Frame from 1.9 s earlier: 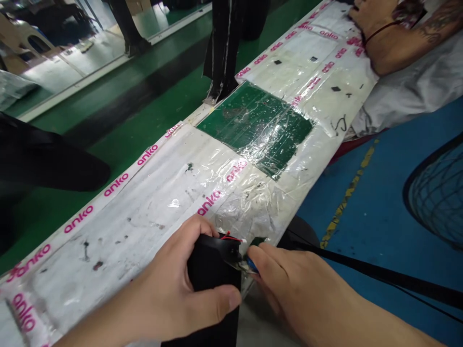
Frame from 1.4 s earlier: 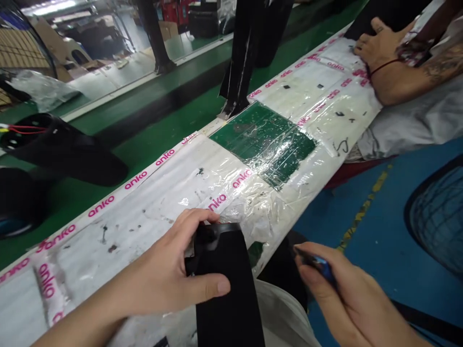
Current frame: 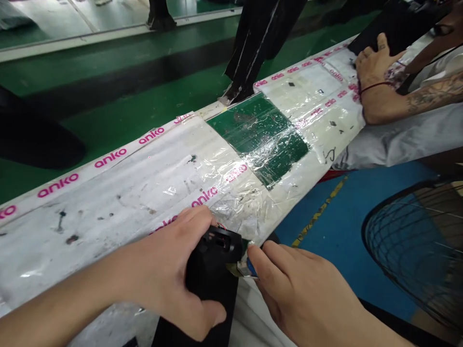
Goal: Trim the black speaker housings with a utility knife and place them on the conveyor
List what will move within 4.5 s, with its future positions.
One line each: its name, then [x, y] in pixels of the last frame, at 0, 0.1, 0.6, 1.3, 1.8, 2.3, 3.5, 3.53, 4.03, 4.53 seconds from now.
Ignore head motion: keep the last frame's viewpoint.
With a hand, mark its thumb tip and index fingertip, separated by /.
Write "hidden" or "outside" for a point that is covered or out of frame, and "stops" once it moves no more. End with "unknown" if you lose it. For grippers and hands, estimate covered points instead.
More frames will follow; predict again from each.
blue utility knife: [250, 267] [249, 265] [254, 260] [276, 289] [262, 263] [257, 254] [254, 272] [254, 273] [285, 270] [282, 294]
black speaker housing: [205, 289] [205, 289] [214, 309] [229, 305] [227, 287] [227, 277] [212, 267] [212, 268] [215, 296] [230, 301]
left hand: [213, 310]/[210, 250] [214, 307]/[209, 248] [233, 301]/[215, 257] [224, 290]/[212, 227] [225, 291]/[223, 242] [218, 287]/[225, 224] [220, 317]/[216, 240] [222, 317]/[217, 240] [229, 299]/[219, 242] [214, 295]/[212, 214]
right hand: [272, 266]/[245, 254] [272, 266]/[245, 255] [295, 287]/[272, 282] [284, 290]/[262, 280] [274, 265]/[255, 263] [290, 265]/[256, 250] [274, 275]/[243, 255] [275, 276]/[244, 257] [303, 274]/[292, 283] [243, 312]/[248, 275]

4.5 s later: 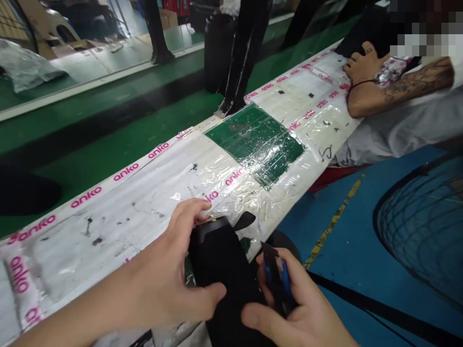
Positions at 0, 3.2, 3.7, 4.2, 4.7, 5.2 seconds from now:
blue utility knife: [278, 281] hidden [239, 264] [232, 271] stops
black speaker housing: hidden [200, 280] [182, 304] [182, 298] [180, 293] [181, 291]
left hand: [216, 282]/[210, 212] [200, 296]/[194, 210] [182, 291]/[218, 228] [188, 285]/[216, 225] stops

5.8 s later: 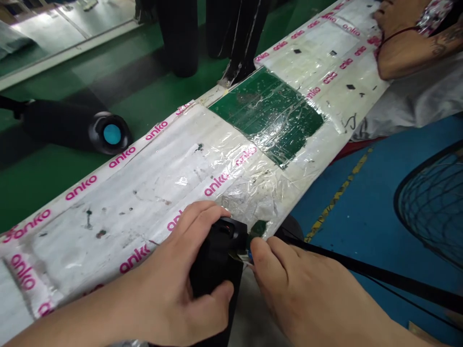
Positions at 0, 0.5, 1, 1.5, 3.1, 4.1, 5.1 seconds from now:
blue utility knife: [249, 255] [251, 247] [253, 255] [250, 252] [296, 278] hidden [247, 246]
black speaker housing: [210, 284] [216, 308] [213, 298] [213, 290] [234, 282] [196, 294] [203, 279]
left hand: [220, 281]/[240, 222] [226, 269]/[236, 226] [221, 271]/[226, 222] [218, 273]/[228, 220] [228, 257]/[215, 213] [209, 292]/[195, 242] [219, 293]/[202, 247]
right hand: [282, 272]/[247, 247] [278, 269]/[264, 265] [277, 262]/[256, 254] [275, 257]/[254, 260] [266, 291]/[267, 258] unknown

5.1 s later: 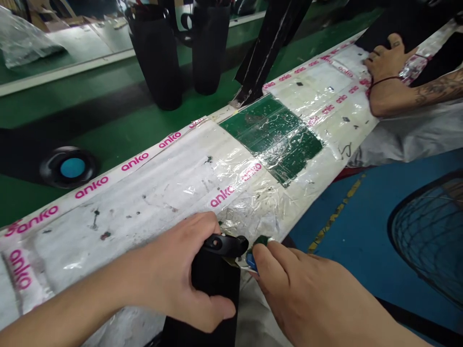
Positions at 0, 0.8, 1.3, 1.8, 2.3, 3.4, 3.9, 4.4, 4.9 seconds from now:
blue utility knife: [251, 260] [260, 265] [248, 260] [250, 252] [325, 246] [303, 292] [270, 275] stops
black speaker housing: [210, 289] [215, 302] [212, 295] [216, 301] [222, 337] [251, 306] [223, 302] [224, 292] [225, 291]
left hand: [225, 305]/[210, 256] [233, 300]/[211, 258] [234, 299]/[212, 256] [237, 292]/[213, 260] [242, 287]/[211, 265] [265, 323]/[235, 251] [228, 301]/[227, 254] [227, 302]/[226, 257] [222, 300]/[223, 258]
right hand: [283, 282]/[256, 269] [285, 266]/[271, 275] [279, 274]/[250, 265] [272, 272]/[259, 269] [303, 259]/[304, 272] [292, 310]/[272, 275] [278, 280]/[258, 257] [291, 276]/[256, 255] [295, 288]/[260, 262]

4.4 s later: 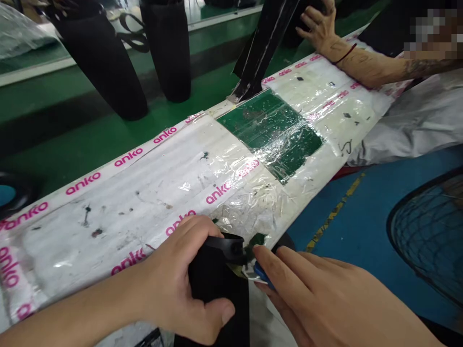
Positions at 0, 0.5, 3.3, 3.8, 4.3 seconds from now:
blue utility knife: [260, 273] [262, 272] hidden hidden [308, 261]
black speaker housing: [103, 60] [103, 60] [20, 70] [222, 285] [244, 275]
left hand: [219, 300]/[219, 255] [214, 298]/[216, 256] [37, 56]/[22, 42] [236, 281]/[212, 203] [281, 293]/[270, 223]
right hand: [286, 274]/[250, 253] [290, 286]/[255, 260] unknown

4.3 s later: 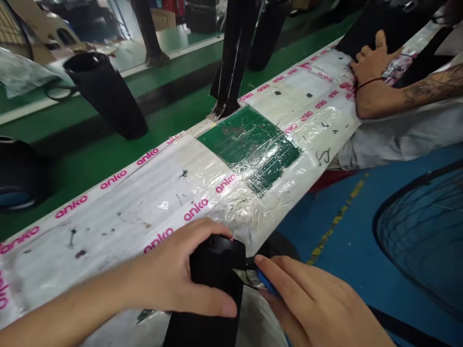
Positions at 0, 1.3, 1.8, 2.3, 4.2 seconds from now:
blue utility knife: [263, 280] [270, 282] [267, 266] [221, 320] [219, 320]
black speaker housing: [210, 294] [232, 294] [221, 305] [173, 326] [157, 331]
left hand: [232, 314]/[233, 242] [238, 305]/[241, 270] [245, 290]/[238, 268] [184, 318]/[180, 296] outside/[174, 291]
right hand: [279, 288]/[254, 266] [301, 294]/[268, 268] [304, 304]/[269, 282] [234, 323]/[217, 303] [217, 321]/[207, 300]

